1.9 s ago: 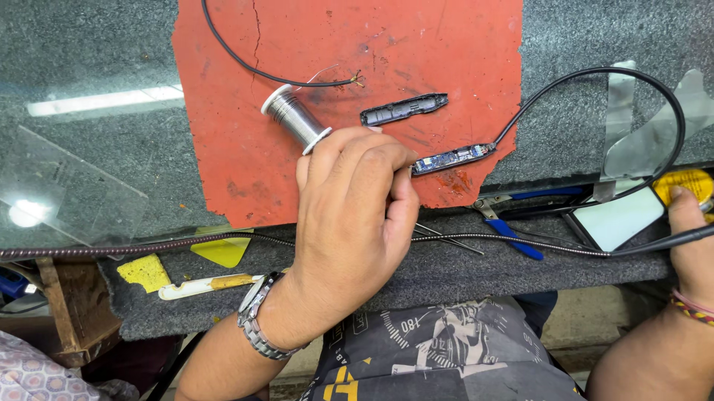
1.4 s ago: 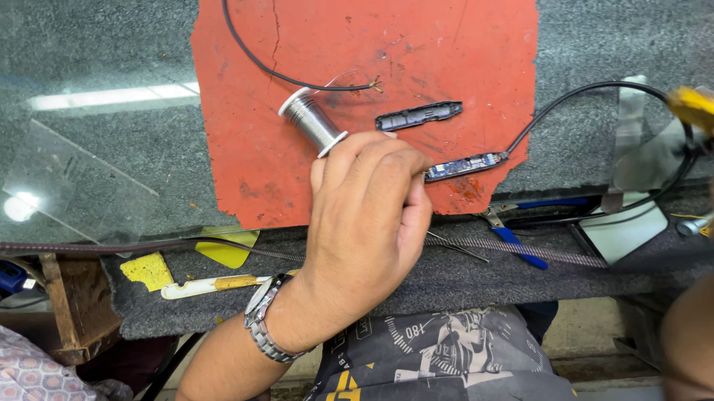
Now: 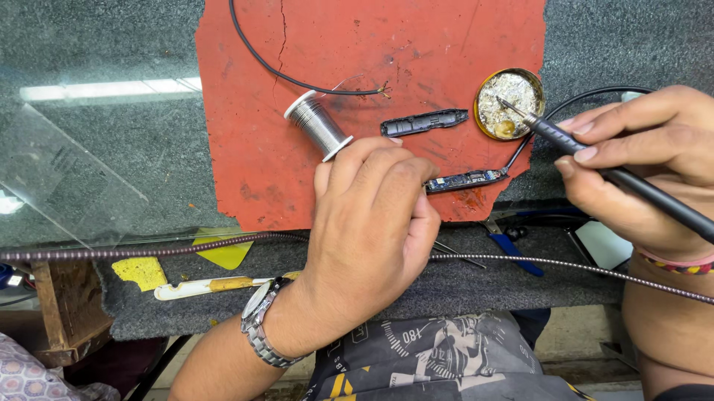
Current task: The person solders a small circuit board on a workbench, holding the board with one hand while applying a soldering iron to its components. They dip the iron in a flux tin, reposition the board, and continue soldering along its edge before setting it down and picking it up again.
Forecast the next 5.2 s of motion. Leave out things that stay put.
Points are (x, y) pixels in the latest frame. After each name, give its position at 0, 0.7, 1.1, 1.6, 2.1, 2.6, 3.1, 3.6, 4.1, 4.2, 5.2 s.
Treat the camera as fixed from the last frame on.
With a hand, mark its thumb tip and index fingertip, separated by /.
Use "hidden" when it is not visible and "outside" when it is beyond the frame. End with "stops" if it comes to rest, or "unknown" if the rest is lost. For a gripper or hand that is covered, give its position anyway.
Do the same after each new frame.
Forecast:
small blue circuit board in black casing with cable: (464, 180) (465, 166) (463, 178) (457, 186) (442, 205) (450, 196) (450, 197) (454, 199) (460, 204) (460, 207) (477, 211)
black-handled soldering iron: (611, 170) (593, 187) (589, 193) (583, 193) (593, 209) (599, 201) (587, 199) (578, 226) (563, 242) (562, 246) (579, 231)
left hand: (427, 190)/(440, 152) (419, 192)/(430, 155) (413, 201)/(426, 169) (410, 208)/(423, 177) (398, 222)/(409, 194) (403, 217)/(416, 189) (404, 216)/(417, 188) (412, 219)/(426, 186) (419, 231)/(437, 189) (419, 231)/(438, 190) (454, 241)/(445, 211)
right hand: (573, 151)/(603, 141) (539, 169)/(553, 167) (535, 174)/(551, 174) (537, 179)/(556, 178) (549, 203)/(579, 214) (558, 197)/(590, 205) (537, 184)/(563, 190) (556, 241)/(581, 234) (508, 228)/(542, 214) (506, 231)/(542, 221) (530, 223)/(556, 217)

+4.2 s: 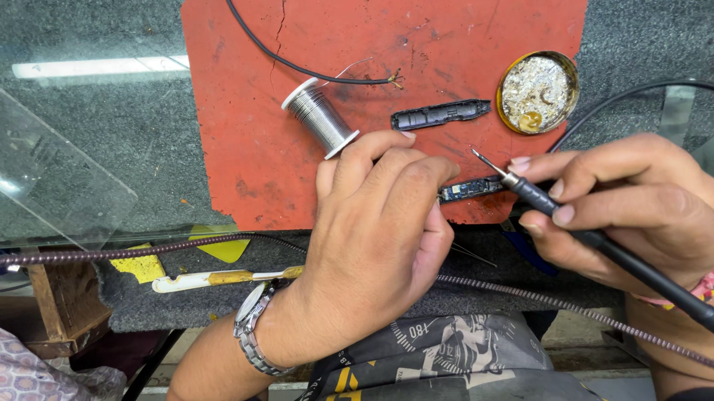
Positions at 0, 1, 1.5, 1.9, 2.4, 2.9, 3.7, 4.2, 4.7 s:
small blue circuit board in black casing with cable: (475, 188) (493, 195) (498, 185) (495, 184) (499, 184) stops
black-handled soldering iron: (591, 235) (610, 218) (610, 216) (610, 224) (613, 227) (614, 227) (617, 225) (615, 231) (611, 233)
left hand: (427, 216)/(450, 168) (465, 228)/(457, 193) (466, 213)/(460, 181) (463, 214)/(457, 180) (468, 214)/(463, 178) (468, 214)/(465, 175) (470, 211)/(465, 173) (467, 214)/(463, 178) (467, 218)/(464, 180)
right hand: (525, 217)/(569, 206) (552, 208)/(584, 202) (562, 223)/(600, 223) (553, 225)/(590, 232) (554, 238)/(578, 230) unknown

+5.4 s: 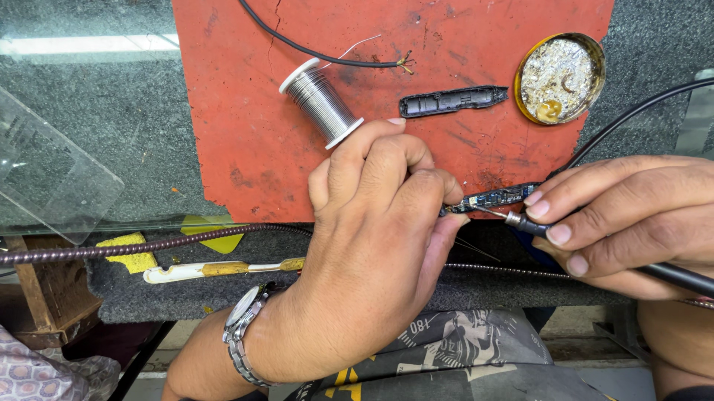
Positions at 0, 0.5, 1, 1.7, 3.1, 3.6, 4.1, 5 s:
black-handled soldering iron: (605, 252) (603, 249) (607, 246) (601, 235) stops
left hand: (456, 232)/(453, 198) (457, 230)/(454, 193) (457, 232)/(448, 205) (447, 240)/(451, 227) stops
right hand: (551, 252)/(586, 263) (548, 255)/(578, 260) (544, 237)/(597, 260) (559, 244)/(617, 233) (563, 241)/(621, 230) stops

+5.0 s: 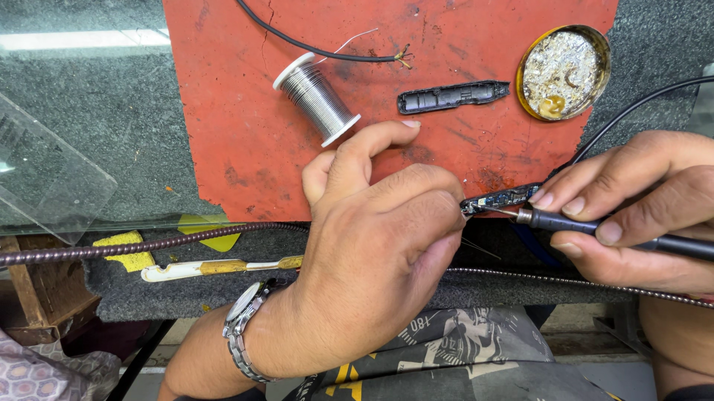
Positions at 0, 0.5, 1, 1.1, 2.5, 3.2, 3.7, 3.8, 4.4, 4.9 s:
black-handled soldering iron: (605, 232) (605, 232) (604, 234) (605, 234) (615, 237) (611, 235) (618, 250) (618, 250) (613, 234) (611, 231)
left hand: (448, 238)/(453, 227) (448, 239)/(454, 227) (449, 241)/(451, 232) (451, 240)/(453, 231) (469, 230)/(479, 202) (455, 231)/(458, 222) (458, 226)/(492, 201) (456, 231)/(485, 213) (445, 232)/(463, 223) (446, 232)/(461, 226)
right hand: (563, 241)/(624, 226) (563, 238)/(625, 227) (561, 241)/(624, 232) (560, 241)/(623, 232) (590, 248)/(646, 239) (574, 244)/(634, 236) (590, 259)/(648, 255) (589, 257)/(647, 253) (581, 246)/(639, 238) (577, 238)/(638, 230)

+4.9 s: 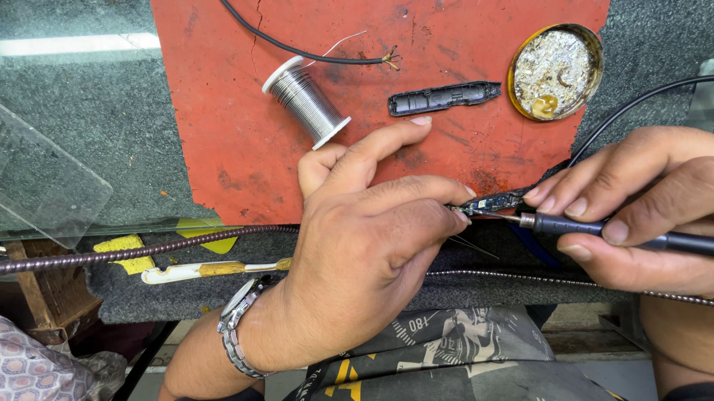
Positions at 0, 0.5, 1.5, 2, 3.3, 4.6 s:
right hand: (569, 239)/(629, 231) (568, 234)/(628, 226) (575, 232)/(633, 220) (573, 235)/(631, 225) (576, 226)/(635, 216) (568, 223)/(624, 212)

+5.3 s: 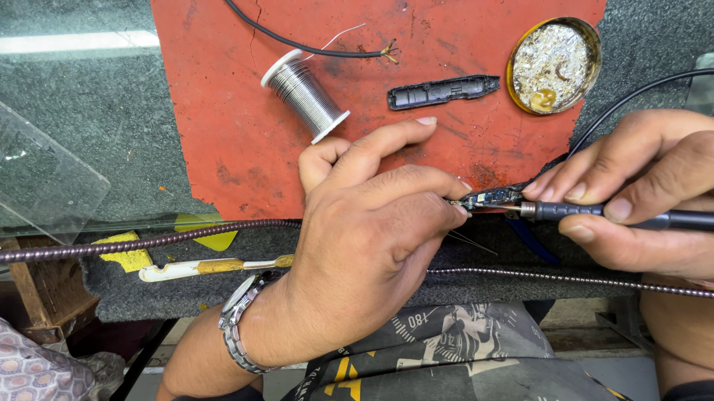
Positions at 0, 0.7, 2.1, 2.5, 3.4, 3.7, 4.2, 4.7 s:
black-handled soldering iron: (602, 215) (600, 219) (600, 217) (605, 215) (627, 170) (637, 177) (639, 178) (619, 225)
right hand: (574, 218)/(630, 208) (570, 225)/(625, 217) (569, 220)/(628, 214) (572, 218)/(634, 211) (567, 157)/(611, 171) (583, 158)/(622, 181) (587, 163)/(629, 190) (576, 243)/(630, 229)

